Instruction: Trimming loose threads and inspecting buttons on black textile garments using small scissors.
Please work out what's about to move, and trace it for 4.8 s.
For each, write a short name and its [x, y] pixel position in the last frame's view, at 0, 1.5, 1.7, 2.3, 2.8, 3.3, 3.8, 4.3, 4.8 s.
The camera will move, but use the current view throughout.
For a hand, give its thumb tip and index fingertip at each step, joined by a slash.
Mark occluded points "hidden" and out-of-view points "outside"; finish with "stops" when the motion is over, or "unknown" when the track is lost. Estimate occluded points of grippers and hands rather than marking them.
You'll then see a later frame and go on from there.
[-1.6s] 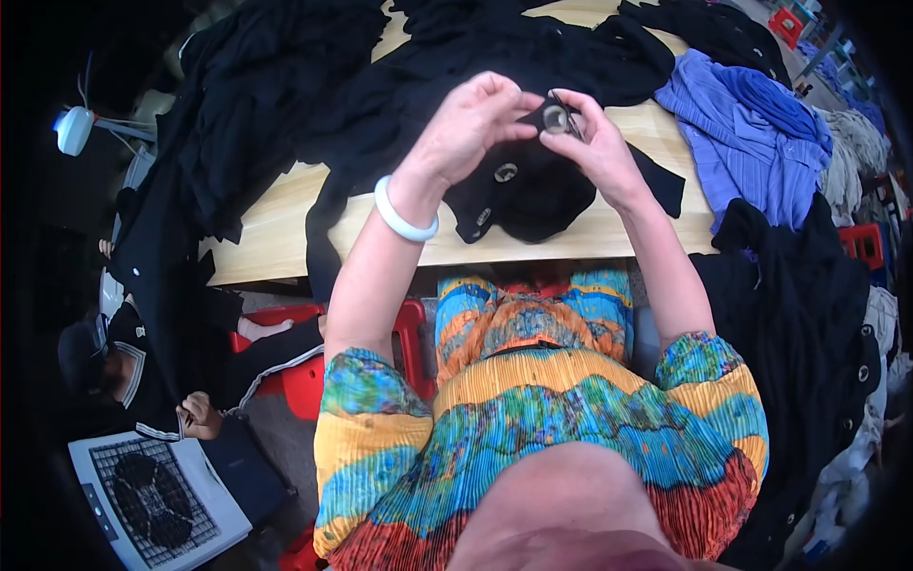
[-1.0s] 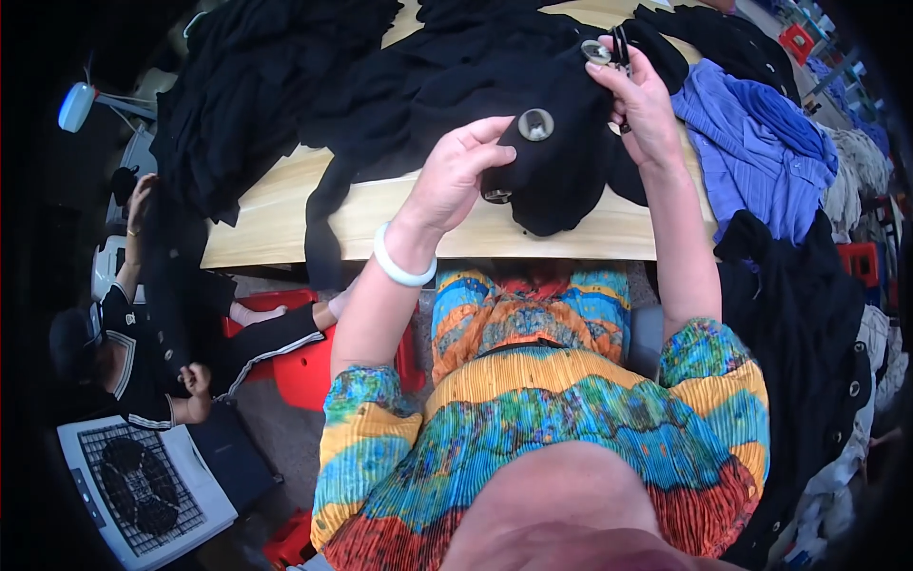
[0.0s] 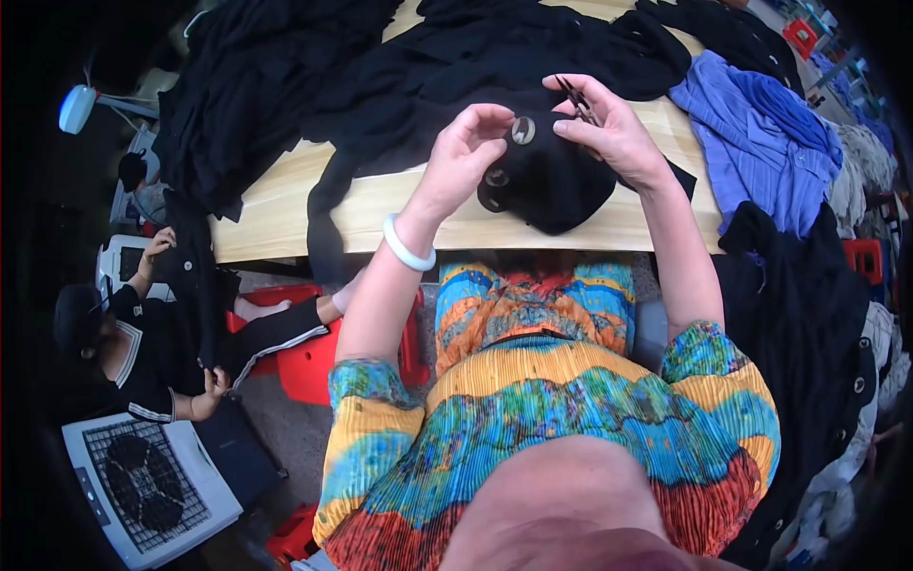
small black thread scissors: [578, 103] hidden hidden [650, 15] [562, 106] [569, 99] [573, 101] [581, 101] [589, 101]
black buttoned garment: [545, 157] [507, 91] [509, 74] [578, 150] [555, 172] [558, 173] [562, 175] [564, 174] [570, 174]
left hand: [509, 137]/[517, 126] [383, 53]/[392, 53] outside [544, 147]/[555, 120] [522, 152]/[541, 131] [547, 152]/[538, 143] [532, 138]/[531, 147] [541, 142]/[541, 144] [549, 137]/[547, 131]
right hand: [560, 124]/[550, 85] outside unknown

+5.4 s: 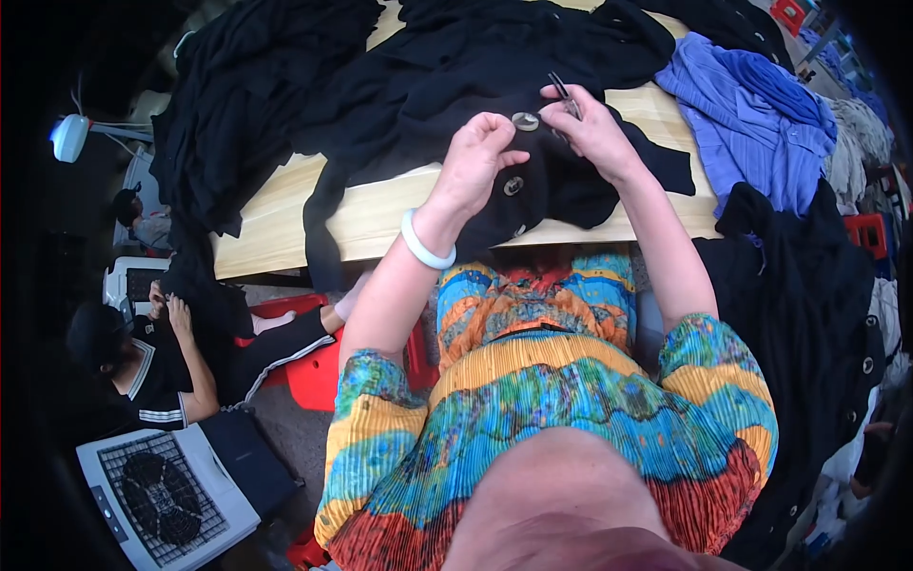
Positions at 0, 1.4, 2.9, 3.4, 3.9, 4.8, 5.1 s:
small black thread scissors: [565, 97] [564, 113] [542, 95] [564, 91] [537, 127] [567, 96] [606, 59]
black buttoned garment: [545, 168] [536, 171] [533, 174] [530, 163] [523, 164] [524, 158] [545, 157]
left hand: [512, 122]/[515, 127] [501, 98]/[509, 106] [522, 141]/[512, 128] [497, 113]/[501, 121] [502, 108]/[508, 111] [478, 96]/[487, 88] [510, 147]/[519, 125]
right hand: [552, 111]/[543, 97] [541, 119]/[551, 84] [534, 123]/[520, 96] [550, 99]/[553, 89] [545, 132]/[536, 145] [543, 112]/[546, 77] [584, 77]/[581, 50]

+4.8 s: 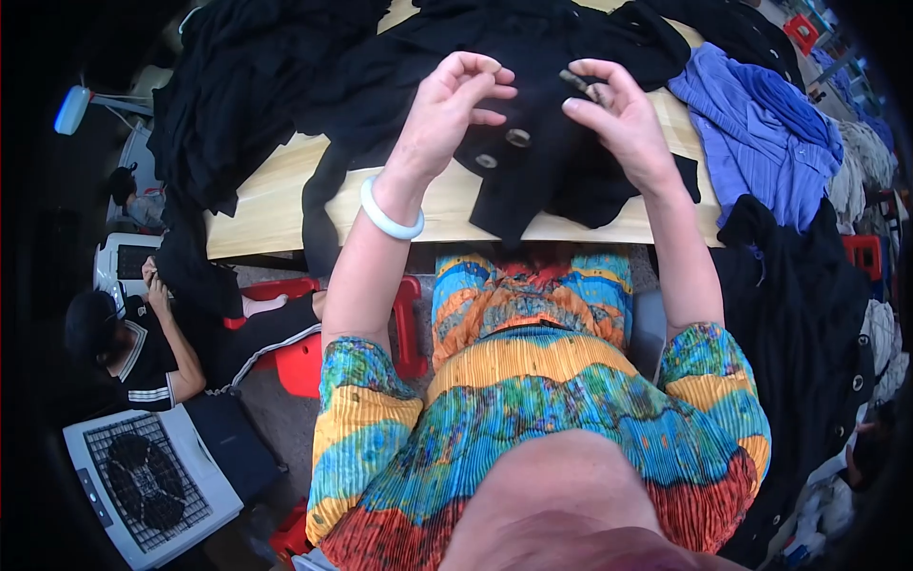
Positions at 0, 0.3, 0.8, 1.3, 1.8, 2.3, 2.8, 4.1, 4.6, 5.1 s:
small black thread scissors: [591, 91] [635, 60] [604, 106] [585, 87] [588, 94] [577, 134] [571, 134] [577, 94] [566, 102] [558, 117]
black buttoned garment: [542, 150] [564, 151] [553, 162] [557, 167] [553, 168] [541, 159] [547, 159] [563, 161] [557, 159] [542, 155]
left hand: [502, 83]/[510, 76] [528, 138]/[539, 117] [521, 129]/[528, 106] [535, 141]/[537, 114] [531, 156]/[547, 148] [523, 132]/[535, 118] [532, 133]/[546, 119] [542, 133]/[537, 104] [528, 114]/[526, 109] [521, 93]/[524, 100]
right hand: [567, 105]/[571, 71] [612, 74]/[609, 48] [584, 118]/[565, 71] [568, 112]/[558, 80] [567, 108]/[567, 81] [578, 151]/[585, 120] [574, 152]/[579, 127] [564, 111]/[563, 85] [553, 118]/[552, 105] [567, 121]/[558, 123]

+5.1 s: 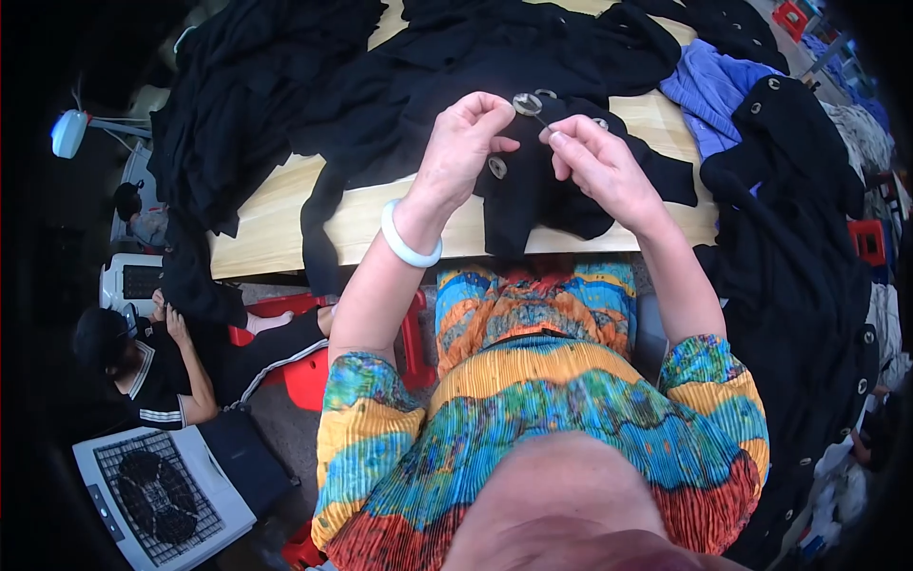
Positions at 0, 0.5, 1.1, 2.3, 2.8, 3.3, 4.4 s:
small black thread scissors: [549, 128] [555, 130] [582, 121] [568, 100] [560, 96] [574, 84] [542, 126]
black buttoned garment: [535, 168] [536, 167] [537, 177] [533, 171] [540, 175] [545, 175] [538, 197]
left hand: [511, 106]/[515, 113] [523, 122]/[525, 122] [489, 107]/[495, 111] [493, 126]/[494, 103] [526, 147]/[506, 104] [516, 136]/[496, 112] [492, 165]/[493, 157]
right hand: [558, 133]/[550, 135] [554, 133]/[544, 146] [555, 133]/[560, 87] [555, 127]/[543, 81] [548, 129]/[540, 91] [568, 118]/[549, 84] [537, 156]/[520, 128]

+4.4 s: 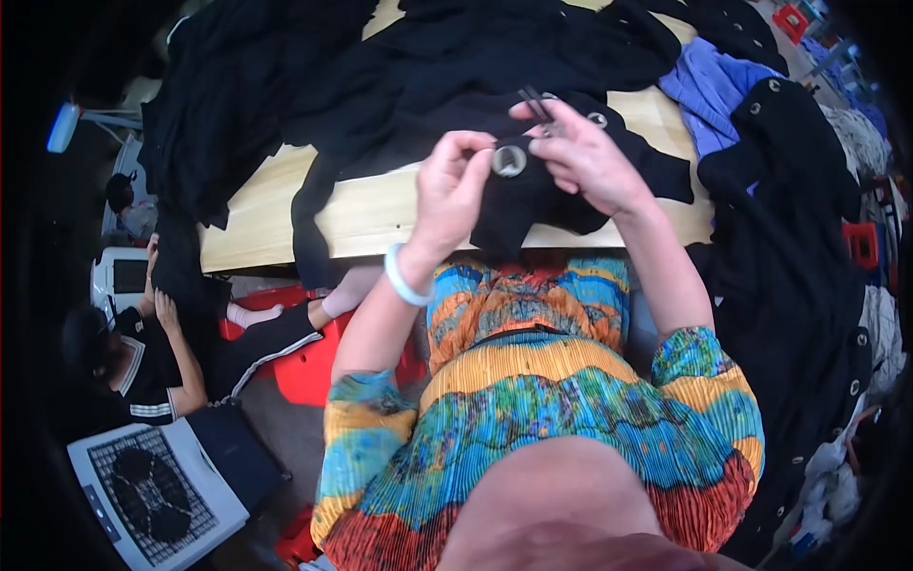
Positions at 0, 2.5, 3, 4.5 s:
small black thread scissors: [541, 113] hidden hidden [428, 53]
black buttoned garment: [535, 186] [617, 7] outside [520, 37]
left hand: [487, 152]/[489, 144] [628, 111]/[509, 23] outside [268, 65]/[263, 67]

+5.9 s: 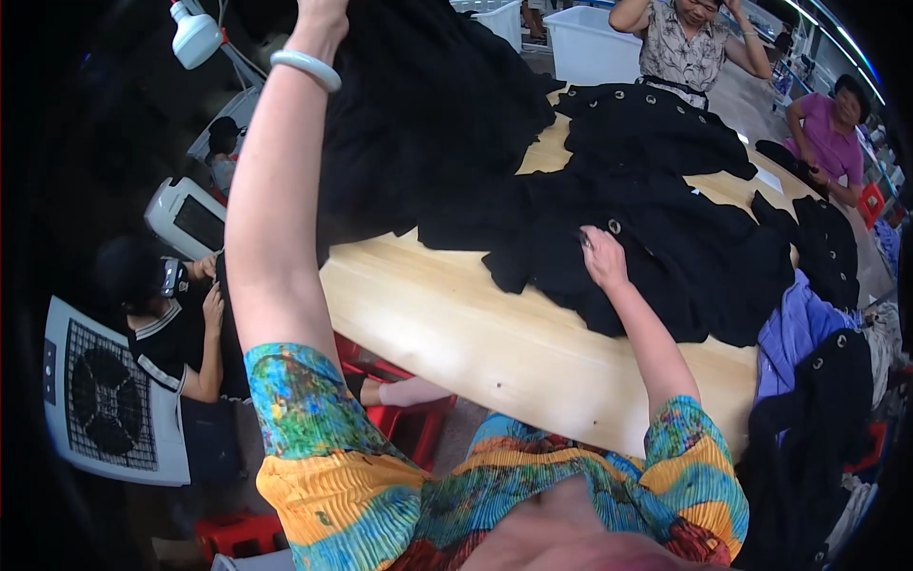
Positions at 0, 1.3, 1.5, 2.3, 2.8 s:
small black thread scissors: [585, 238] [733, 197] [792, 206] [672, 320] [614, 360]
black garment: [407, 114] [613, 349] [659, 346] [639, 384] [567, 340]
left hand: outside [607, 473]/[624, 434] [681, 469]/[694, 434] [629, 297]/[637, 287] [508, 289]/[529, 284]
right hand: [588, 241]/[585, 231] [709, 207]/[708, 179] [768, 212]/[770, 188] [693, 314]/[699, 266] [597, 368]/[596, 361]

